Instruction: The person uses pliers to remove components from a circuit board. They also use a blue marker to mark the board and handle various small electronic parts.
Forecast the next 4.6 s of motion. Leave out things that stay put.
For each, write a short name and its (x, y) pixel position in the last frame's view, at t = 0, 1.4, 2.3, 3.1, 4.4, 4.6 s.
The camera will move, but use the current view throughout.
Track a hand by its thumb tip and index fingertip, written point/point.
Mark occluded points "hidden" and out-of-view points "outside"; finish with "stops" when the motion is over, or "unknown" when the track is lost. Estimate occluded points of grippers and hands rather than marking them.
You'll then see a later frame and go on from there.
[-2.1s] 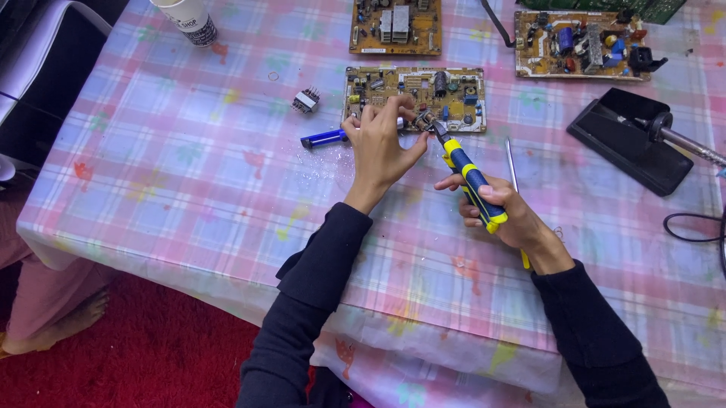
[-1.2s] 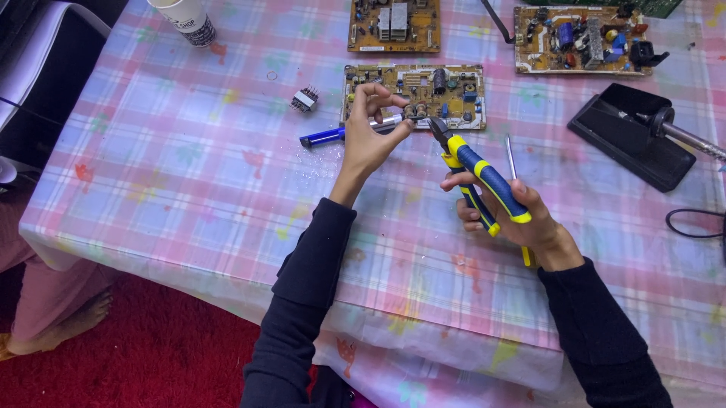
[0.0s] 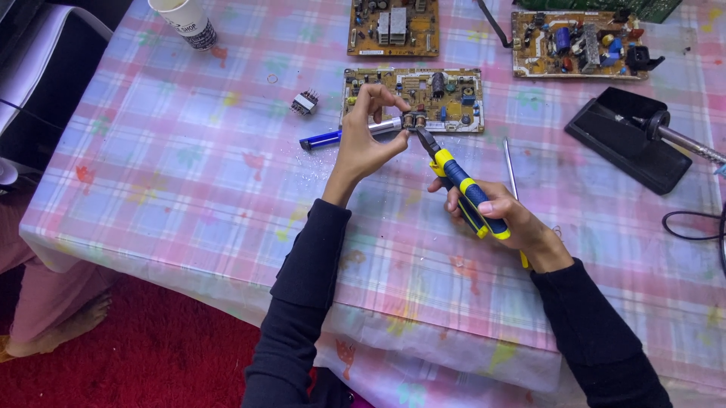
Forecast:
yellow and blue handled pliers: (454, 177) (459, 181) (513, 135) (450, 125) (428, 121) (426, 128)
small copper coil inductor: (413, 120) (421, 121) (522, 57) (424, 62) (404, 65) (399, 68)
left hand: (408, 132)/(392, 104) (419, 135)/(400, 109) (398, 114)/(397, 101) (477, 175)/(432, 136) (460, 173)/(405, 129) (444, 173)/(405, 126)
right hand: (483, 212)/(444, 204) (463, 204)/(439, 196) (523, 163)/(509, 153) (430, 159)/(434, 152) (419, 150)/(429, 142) (398, 160)/(418, 152)

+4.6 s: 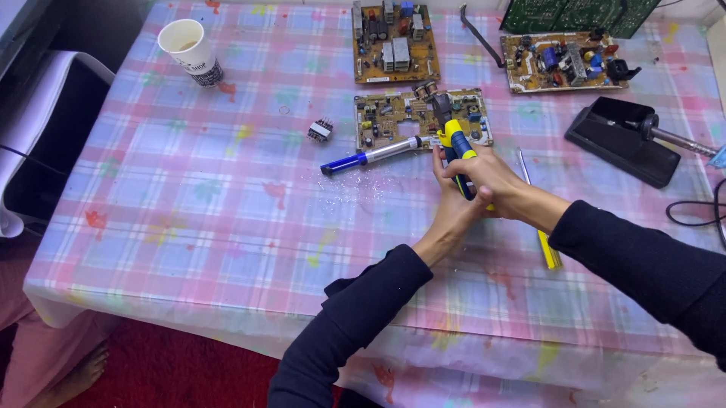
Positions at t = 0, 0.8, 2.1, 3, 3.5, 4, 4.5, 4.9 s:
yellow and blue handled pliers: (457, 143) (456, 146) (622, 148) (529, 146) (490, 172) stops
small copper coil inductor: (425, 91) (429, 97) (615, 67) (511, 83) (456, 121) (458, 118) stops
left hand: (491, 183)/(433, 143) (485, 179)/(436, 154) (473, 163)/(461, 148) (474, 146)/(465, 120) (460, 139)/(451, 116) (455, 134)/(445, 119) (458, 136)/(457, 128) (462, 138)/(457, 129)
right hand: (432, 175)/(446, 166) (446, 171)/(450, 173) (598, 175)/(595, 148) (514, 170)/(526, 146) (480, 198)/(479, 185) (482, 197)/(476, 188) (487, 197)/(482, 188) (489, 196)/(483, 187)

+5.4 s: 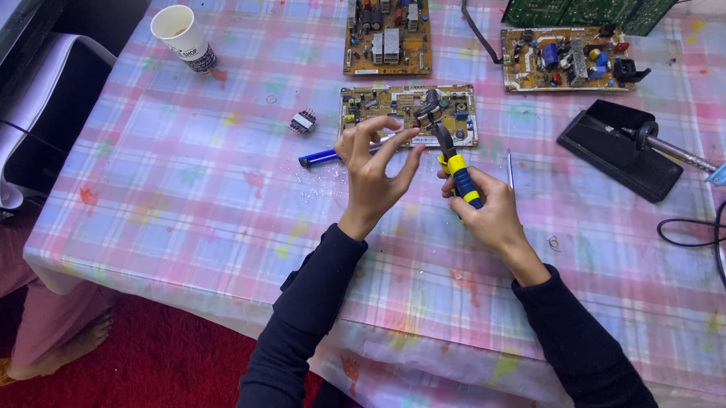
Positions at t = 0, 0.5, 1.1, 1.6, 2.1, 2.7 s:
yellow and blue handled pliers: (457, 171) (450, 179) (445, 180) (464, 166) (454, 175) (442, 178)
small copper coil inductor: (427, 113) (415, 125) (407, 131) (435, 109) (418, 121) (404, 124)
left hand: (420, 143)/(416, 130) (405, 136)/(398, 140) (396, 139)/(390, 142) (401, 132)/(378, 117) (422, 143)/(392, 124) (405, 137)/(375, 134)
right hand: (448, 197)/(444, 187) (446, 199)/(440, 191) (446, 199)/(438, 194) (463, 188)/(453, 182) (449, 194)/(442, 186) (434, 212)/(430, 186)

